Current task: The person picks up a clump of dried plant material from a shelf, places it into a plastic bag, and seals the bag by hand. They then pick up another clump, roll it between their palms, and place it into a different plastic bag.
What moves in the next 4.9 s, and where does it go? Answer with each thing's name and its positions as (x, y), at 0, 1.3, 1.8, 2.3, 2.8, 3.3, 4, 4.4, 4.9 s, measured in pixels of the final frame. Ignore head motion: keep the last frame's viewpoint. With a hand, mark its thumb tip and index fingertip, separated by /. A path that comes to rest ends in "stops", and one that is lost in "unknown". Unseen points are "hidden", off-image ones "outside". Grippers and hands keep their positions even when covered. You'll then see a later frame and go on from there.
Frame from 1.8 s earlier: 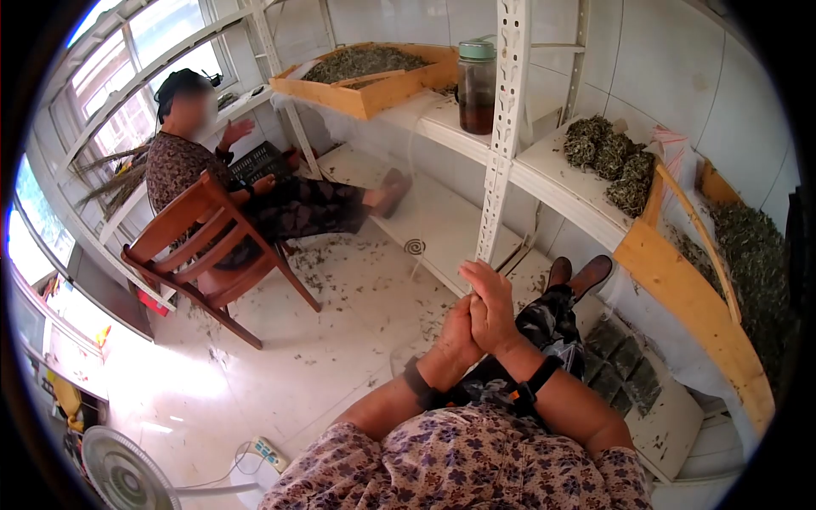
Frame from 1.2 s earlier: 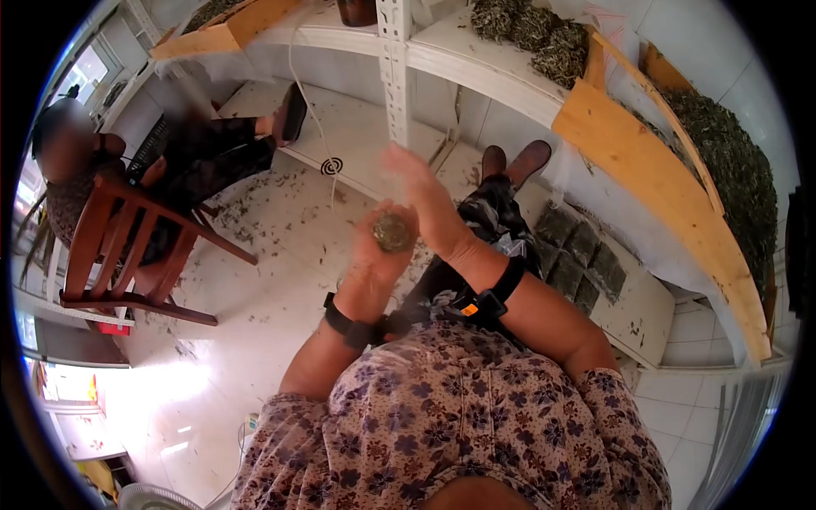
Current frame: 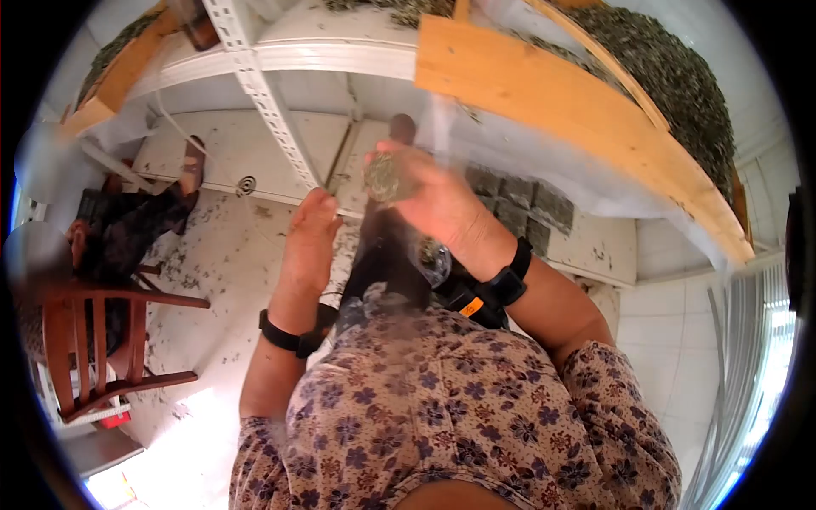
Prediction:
clump of dried green leaves: (386, 176) (441, 248) (441, 236) (416, 232) (403, 233) (386, 232) hidden hidden hidden
small clear plastic bag: (431, 259) (430, 231) (423, 229) (408, 230) (397, 236) (378, 236) (386, 238) (389, 238) (381, 250)
left hand: (324, 199)/(324, 188) (423, 236)/(419, 239) (426, 240)/(420, 247) (428, 258)/(424, 263) (423, 253)/(421, 258) (420, 252)/(418, 256) (429, 264)/(422, 271) (439, 274)/(429, 279) (347, 223)/(353, 215)
right hand: (407, 152)/(383, 147) (442, 233)/(429, 224) (427, 245)/(433, 230) (425, 238)/(425, 219) (428, 236)/(422, 222) (421, 235)/(407, 226) (411, 261)/(400, 238) (409, 253)/(395, 235) (411, 253)/(395, 230)

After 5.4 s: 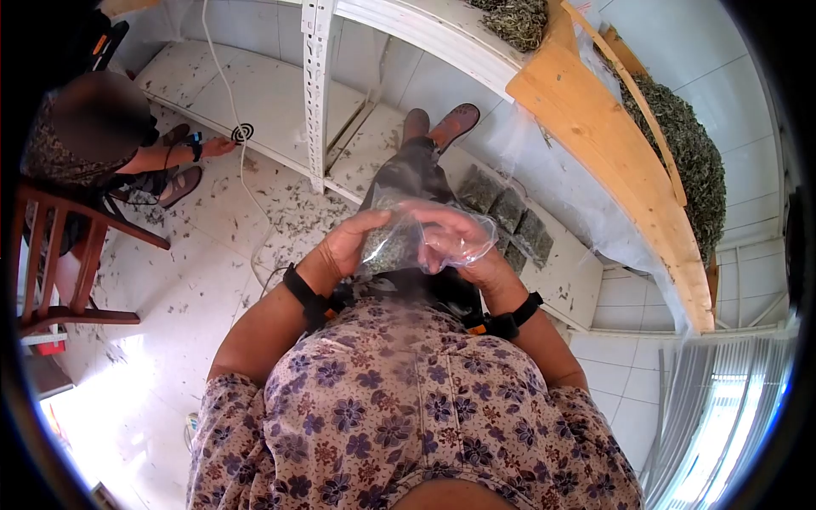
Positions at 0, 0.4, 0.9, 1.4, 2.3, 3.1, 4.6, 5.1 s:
clump of dried green leaves: (386, 249) (393, 249) (391, 230) hidden hidden hidden hidden hidden
small clear plastic bag: (421, 238) (428, 233) (441, 225) (455, 238) (441, 288) (453, 248) (460, 242) (480, 273)
clump of dried green leaves: hidden hidden hidden hidden outside outside (379, 63) (381, 144)
left hand: (389, 209)/(410, 210) (402, 215)/(415, 204) (398, 204)/(415, 199) (409, 226)/(390, 213) (383, 275)/(382, 256) (418, 71)/(406, 47) (399, 58)/(390, 28) (372, 161)/(371, 114)
right hand: (432, 238)/(417, 212) (427, 241)/(413, 215) (485, 217)/(492, 193) (476, 238)/(471, 220) (468, 259)/(459, 240) (468, 240)/(460, 226) (463, 238)/(470, 211) (433, 150)/(434, 103)

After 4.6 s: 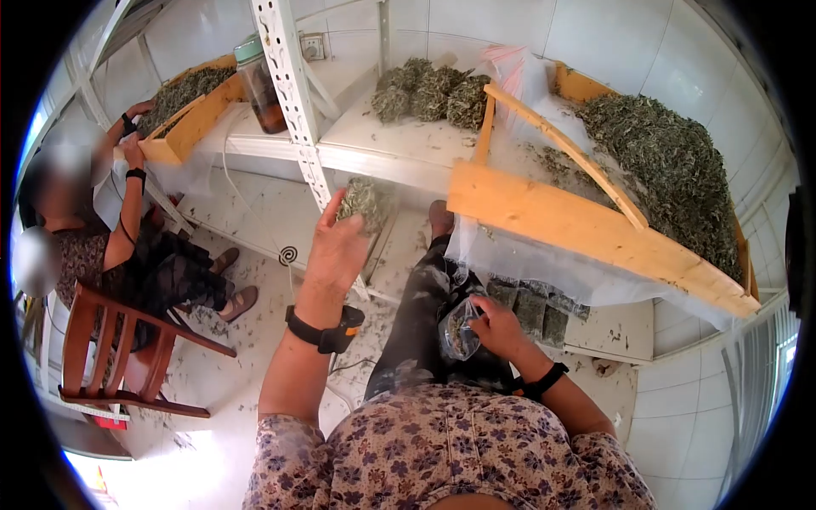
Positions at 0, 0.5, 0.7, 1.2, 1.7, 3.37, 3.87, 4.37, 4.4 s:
small clear plastic bag: (460, 329) (419, 358) stops
clump of dried green leaves: (362, 204) (381, 267) (372, 279) (356, 300) hidden hidden hidden hidden hidden
left hand: (357, 216)/(352, 185) (366, 288)/(362, 251) (352, 285)/(362, 258) (309, 285)/(348, 267) (322, 285)/(352, 272) (327, 292)/(345, 279) (304, 291)/(333, 276) (318, 292)/(339, 281) (320, 293)/(338, 279)
right hand: (470, 323)/(473, 298) (396, 276)/(397, 235) (361, 276)/(353, 258) (335, 294)/(326, 286) (310, 334)/(295, 301) (314, 316)/(290, 304) (313, 312)/(300, 304) (326, 313)/(308, 297) (322, 316)/(304, 300)

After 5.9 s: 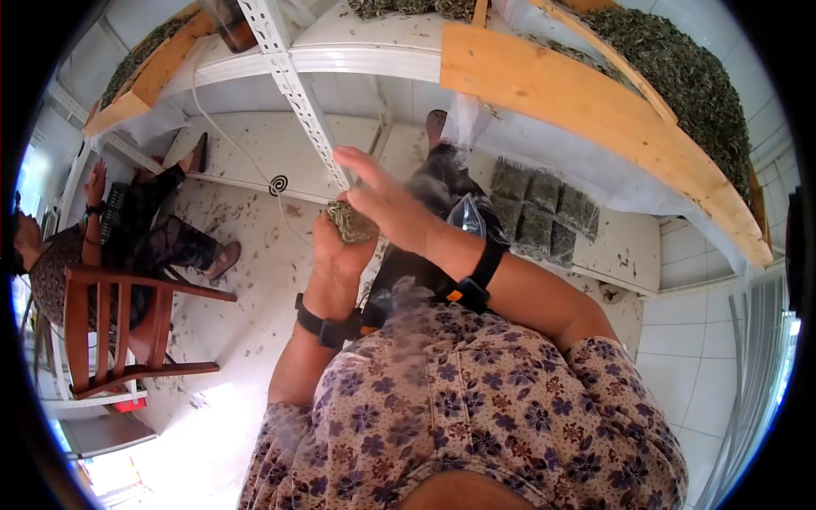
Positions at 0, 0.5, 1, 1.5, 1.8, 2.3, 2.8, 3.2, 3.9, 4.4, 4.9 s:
small clear plastic bag: (467, 217) (467, 217) (462, 245) (459, 246) (456, 245) (454, 234) (452, 231) (462, 235) (436, 214) (408, 229) (396, 255)
clump of dried green leaves: (348, 219) (363, 230) (468, 208) (462, 226) (454, 229) (455, 229) (452, 226) (445, 222) (431, 213) hidden hidden
left hand: (332, 202)/(352, 187) (333, 199)/(367, 192) (445, 210)/(444, 196) (450, 218)/(449, 209) (442, 217)/(445, 213) (448, 219)/(448, 207) (437, 217)/(439, 210) (449, 231)/(453, 223) (455, 239)/(459, 218) (435, 249)/(436, 221) (390, 239)/(380, 206)
right hand: (345, 205)/(331, 171) (372, 227)/(356, 219) (485, 188)/(467, 178) (470, 206)/(456, 201) (457, 225)/(454, 207) (452, 238)/(456, 198) (467, 235)/(458, 210) (475, 262)/(452, 254) (466, 248)/(452, 233) (439, 250)/(423, 238) (416, 268)/(399, 264)

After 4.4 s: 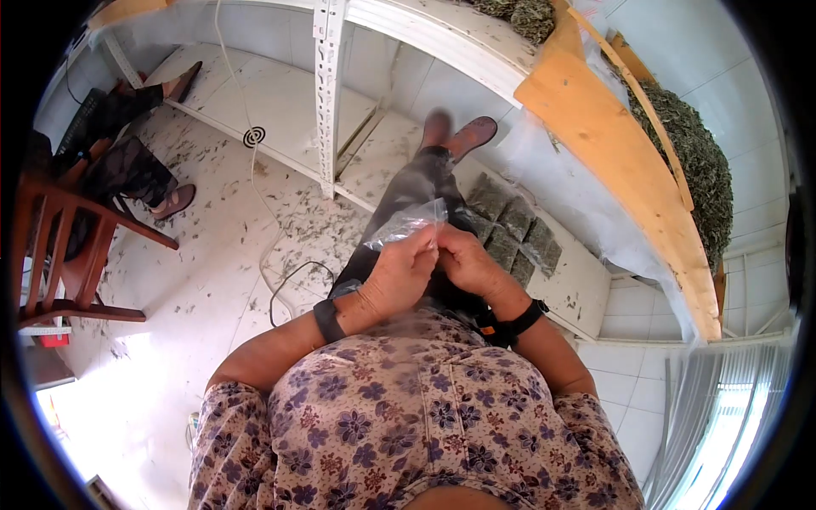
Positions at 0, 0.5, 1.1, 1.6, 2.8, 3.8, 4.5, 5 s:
small clear plastic bag: (408, 224) (393, 249) (404, 235) (451, 240) (445, 256) (445, 265) (446, 266) (445, 259)
left hand: (432, 253)/(440, 224) (393, 231)/(388, 191) (406, 198)/(408, 197) (447, 214)/(445, 219) (443, 249)/(427, 248) (433, 258)/(428, 264) (457, 258)/(437, 251) (444, 1)/outside
right hand: (431, 254)/(419, 237) (404, 267)/(387, 259) (418, 266)/(404, 246) (475, 248)/(465, 243) (441, 297)/(443, 293) (466, 256)/(461, 239) (458, 260)/(455, 240) (465, 261)/(462, 237)

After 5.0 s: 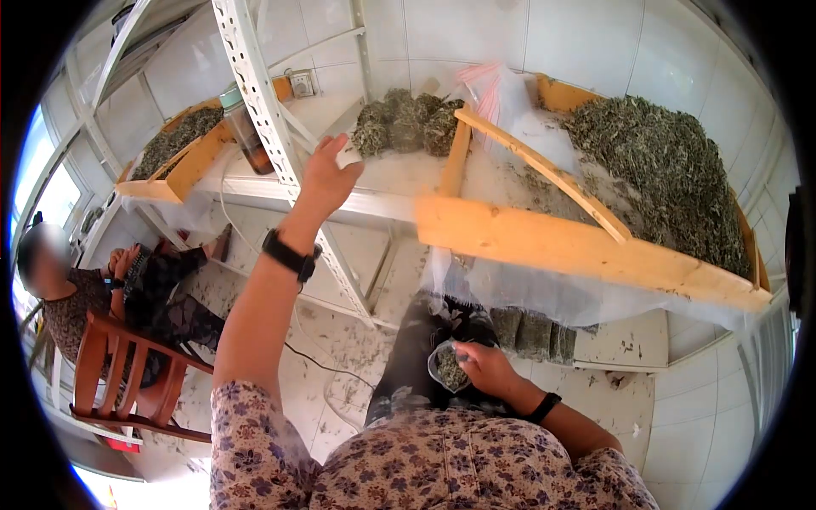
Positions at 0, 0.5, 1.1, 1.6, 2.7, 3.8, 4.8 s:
small clear plastic bag: (450, 366) (450, 363) (448, 356) (374, 410) hidden hidden hidden
clump of dried green leaves: (371, 136) (379, 130) (331, 197) (364, 308) hidden hidden hidden
left hand: (361, 169)/(344, 141) (383, 147)/(376, 120) (329, 206)/(322, 187) (362, 311)/(365, 292) (328, 318)/(344, 302) (325, 328)/(342, 311) (328, 333)/(346, 316)
right hand: (463, 363)/(457, 345) (466, 361)/(457, 345) (454, 340)/(451, 308) (364, 314)/(357, 285) (313, 331)/(298, 317) (313, 336)/(288, 323) (302, 351)/(290, 320)

